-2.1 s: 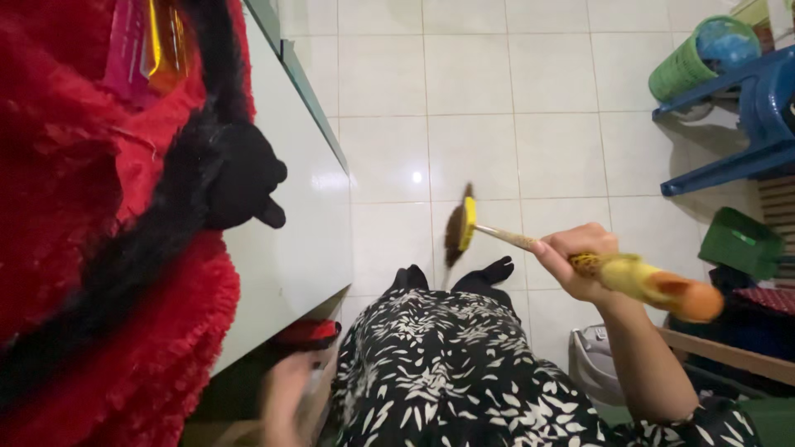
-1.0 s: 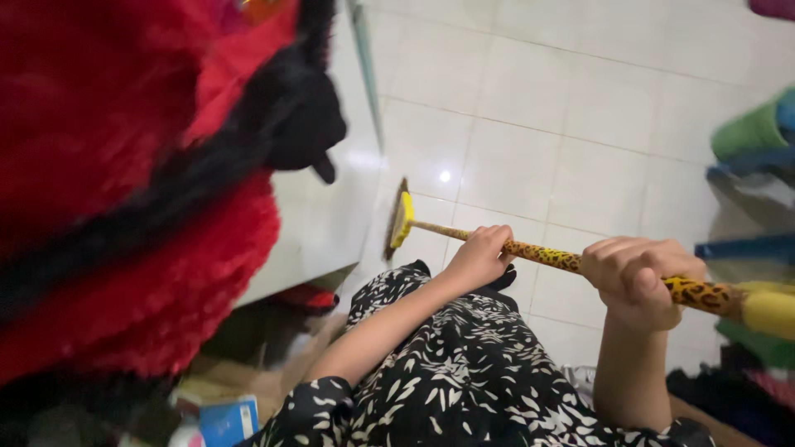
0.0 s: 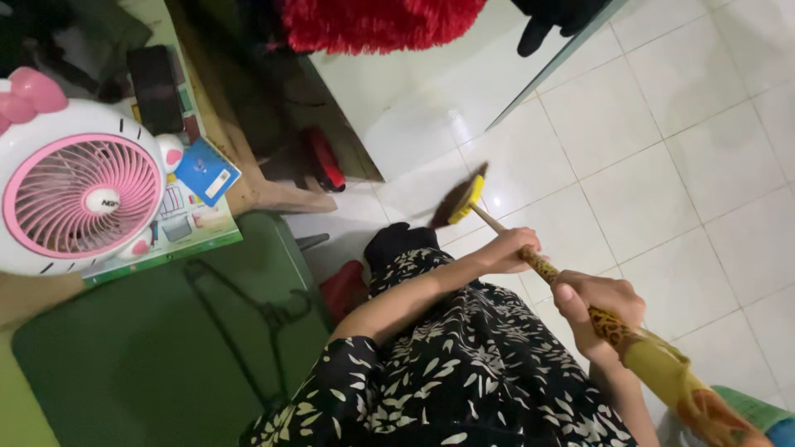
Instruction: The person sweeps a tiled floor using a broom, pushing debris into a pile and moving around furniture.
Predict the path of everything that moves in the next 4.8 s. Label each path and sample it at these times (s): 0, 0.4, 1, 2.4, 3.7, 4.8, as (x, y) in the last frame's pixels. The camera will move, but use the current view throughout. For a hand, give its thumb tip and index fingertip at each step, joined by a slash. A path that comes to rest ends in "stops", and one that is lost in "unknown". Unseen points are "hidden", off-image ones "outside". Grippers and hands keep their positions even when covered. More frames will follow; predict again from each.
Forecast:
yellow broom with leopard-print handle: (534, 258) (532, 289) (508, 329) (565, 348) (613, 324) outside
left hand: (545, 260)/(526, 257) (527, 299)/(534, 295) (493, 331)/(504, 326) (540, 345)/(539, 343) (595, 302)/(599, 299) (647, 443)/(621, 416)
right hand: (561, 285)/(579, 315) (522, 287)/(525, 322) (563, 420)/(526, 431) (593, 364)/(586, 393) (662, 382)/(647, 402) outside

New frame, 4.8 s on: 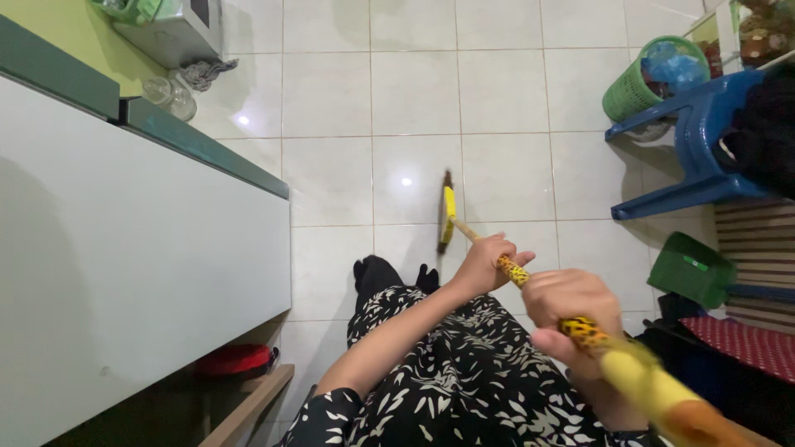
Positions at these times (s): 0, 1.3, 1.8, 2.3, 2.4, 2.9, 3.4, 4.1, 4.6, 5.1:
yellow broom with leopard-print handle: (513, 271) (399, 187) (435, 166) (448, 149) (441, 138) (365, 96) (348, 100) (377, 133) (388, 109) (355, 17)
left hand: (531, 258)/(502, 266) (407, 194)/(400, 196) (461, 188)/(450, 189) (486, 179)/(460, 182) (477, 169)/(450, 175) (390, 118)/(375, 127) (376, 125)/(363, 130) (423, 165)/(410, 169) (435, 131)/(421, 135) (382, 52)/(375, 38)
right hand: (528, 328)/(562, 328) (410, 194)/(434, 213) (414, 164)/(443, 176) (389, 137)/(428, 144) (381, 123)/(425, 132) (391, 49)/(397, 76) (338, 35)/(350, 67) (296, 102)/(320, 113) (301, 99)/(335, 98) outside/(371, 2)

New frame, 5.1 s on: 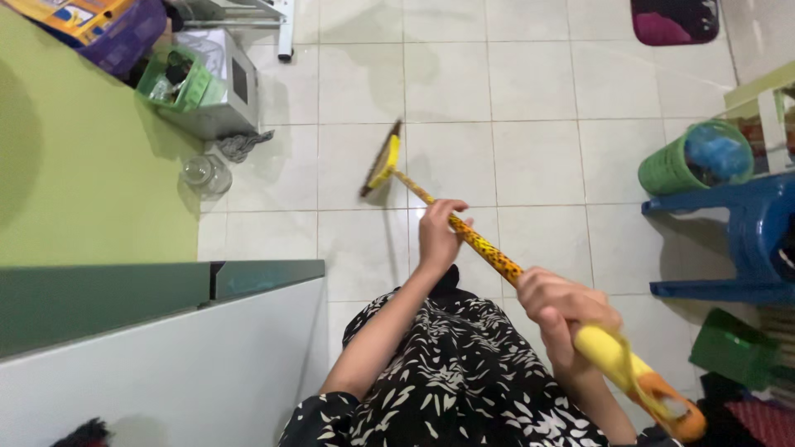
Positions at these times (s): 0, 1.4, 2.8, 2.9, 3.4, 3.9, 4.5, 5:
yellow broom with leopard-print handle: (471, 236) (549, 238) (453, 233) (454, 233) (520, 222) (578, 239) (571, 229) (476, 192)
left hand: (471, 221)/(465, 210) (548, 229)/(544, 230) (440, 225)/(439, 222) (441, 224)/(440, 223) (507, 216)/(504, 219) (572, 234)/(557, 238) (552, 220)/(537, 225) (462, 191)/(451, 195)
right hand: (541, 308)/(541, 317) (581, 254)/(611, 279) (501, 250)/(518, 266) (500, 245)/(517, 263) (583, 230)/(600, 253) (629, 278)/(660, 286) (688, 316)/(687, 309) (558, 233)/(570, 244)

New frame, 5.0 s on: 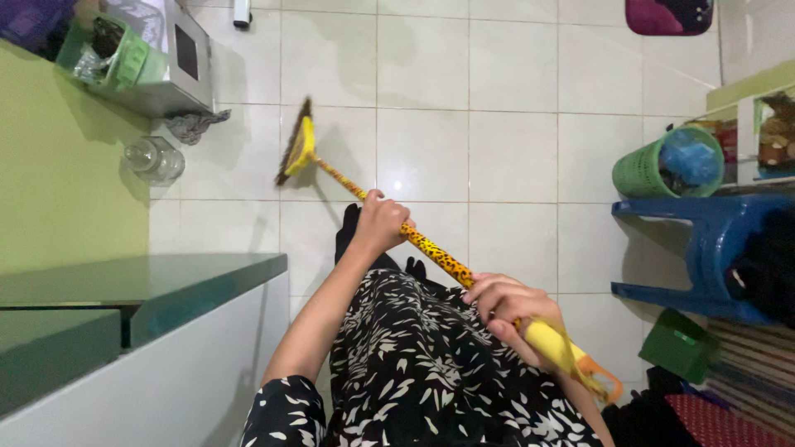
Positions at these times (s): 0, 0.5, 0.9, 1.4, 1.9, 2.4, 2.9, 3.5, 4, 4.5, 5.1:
yellow broom with leopard-print handle: (419, 240) (363, 221) (391, 196) (424, 181) (422, 172) (335, 140) (308, 142) (344, 138) (383, 155) (392, 153) (328, 107)
left hand: (414, 221)/(401, 226) (371, 212)/(362, 217) (401, 200)/(396, 201) (458, 196)/(437, 198) (444, 192)/(422, 187) (351, 149)/(344, 156) (324, 148)/(316, 157) (362, 166)/(364, 161) (417, 172)/(405, 176) (419, 179)/(414, 177) (346, 124)/(340, 126)
right hand: (488, 324)/(502, 333) (394, 269)/(411, 280) (405, 227)/(435, 244) (403, 206)/(428, 228) (457, 187)/(459, 203) (372, 135)/(377, 156) (323, 134)/(342, 156) (330, 122)/(349, 140) (334, 146)/(348, 163) (342, 152)/(366, 186) (346, 97)/(362, 125)

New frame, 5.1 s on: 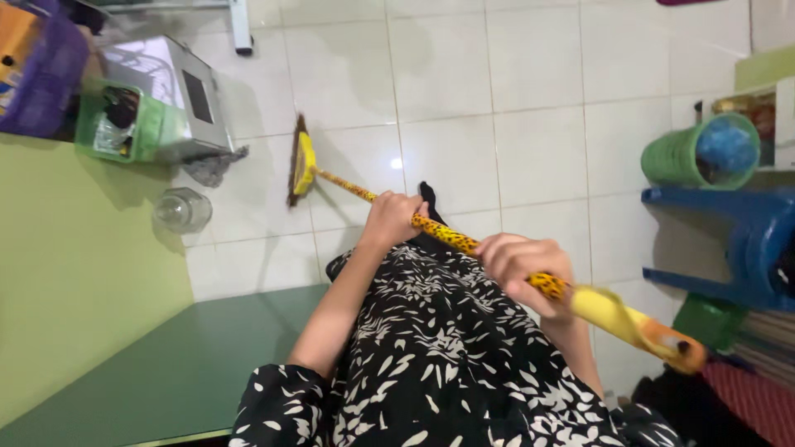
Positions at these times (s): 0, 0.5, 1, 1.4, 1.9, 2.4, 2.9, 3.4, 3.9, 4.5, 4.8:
yellow broom with leopard-print handle: (431, 227) (399, 217) (441, 186) (508, 160) (552, 139) (481, 141) (474, 134) (522, 126) (575, 123) (572, 61) (484, 29)
left hand: (425, 211)/(419, 213) (394, 199)/(383, 207) (439, 172)/(427, 180) (510, 158)/(496, 160) (538, 128)/(519, 145) (485, 120)/(474, 130) (477, 128)/(469, 138) (523, 117)/(511, 126) (583, 124)/(569, 129) (567, 68)/(545, 81) (483, 36)/(466, 51)
right hand: (512, 291)/(511, 294) (417, 266)/(449, 265) (453, 230)/(499, 231) (499, 190)/(538, 205) (660, 164)/(687, 173) (546, 128)/(562, 141) (511, 118)/(535, 138) (561, 128)/(586, 141) (597, 133)/(623, 147) (642, 64)/(664, 75) (536, 19)/(556, 37)

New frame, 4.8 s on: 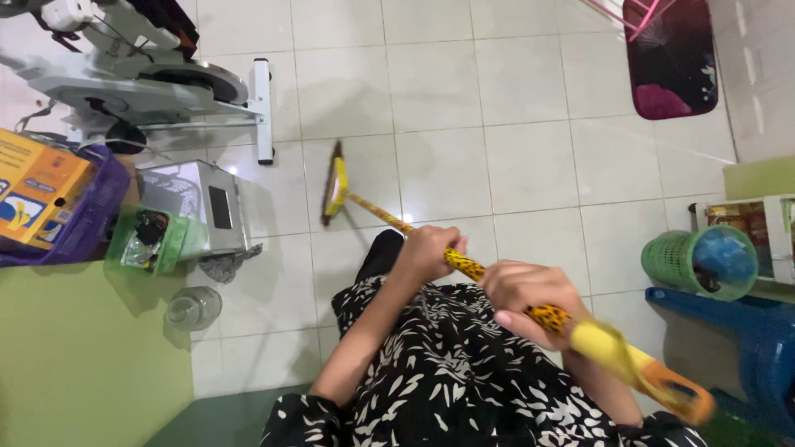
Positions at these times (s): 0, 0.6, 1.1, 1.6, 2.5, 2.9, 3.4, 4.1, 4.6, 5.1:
yellow broom with leopard-print handle: (462, 262) (398, 219) (408, 199) (443, 197) (405, 173) (367, 162) (378, 141) (411, 152) (446, 95) (411, 22)
left hand: (466, 238)/(453, 247) (415, 208)/(402, 217) (435, 206)/(418, 211) (471, 225)/(459, 222) (422, 173)/(406, 178) (379, 170)/(367, 173) (395, 150)/(383, 154) (440, 169)/(428, 173) (471, 132)/(454, 129) (432, 61)/(409, 58)
right hand: (496, 315)/(514, 322) (399, 238)/(427, 251) (392, 206)/(414, 223) (403, 191)/(420, 206) (411, 183)/(428, 208) (368, 154)/(384, 174) (375, 127)/(389, 148) (365, 151)/(383, 158) (437, 55)/(460, 97) outside/(456, 18)

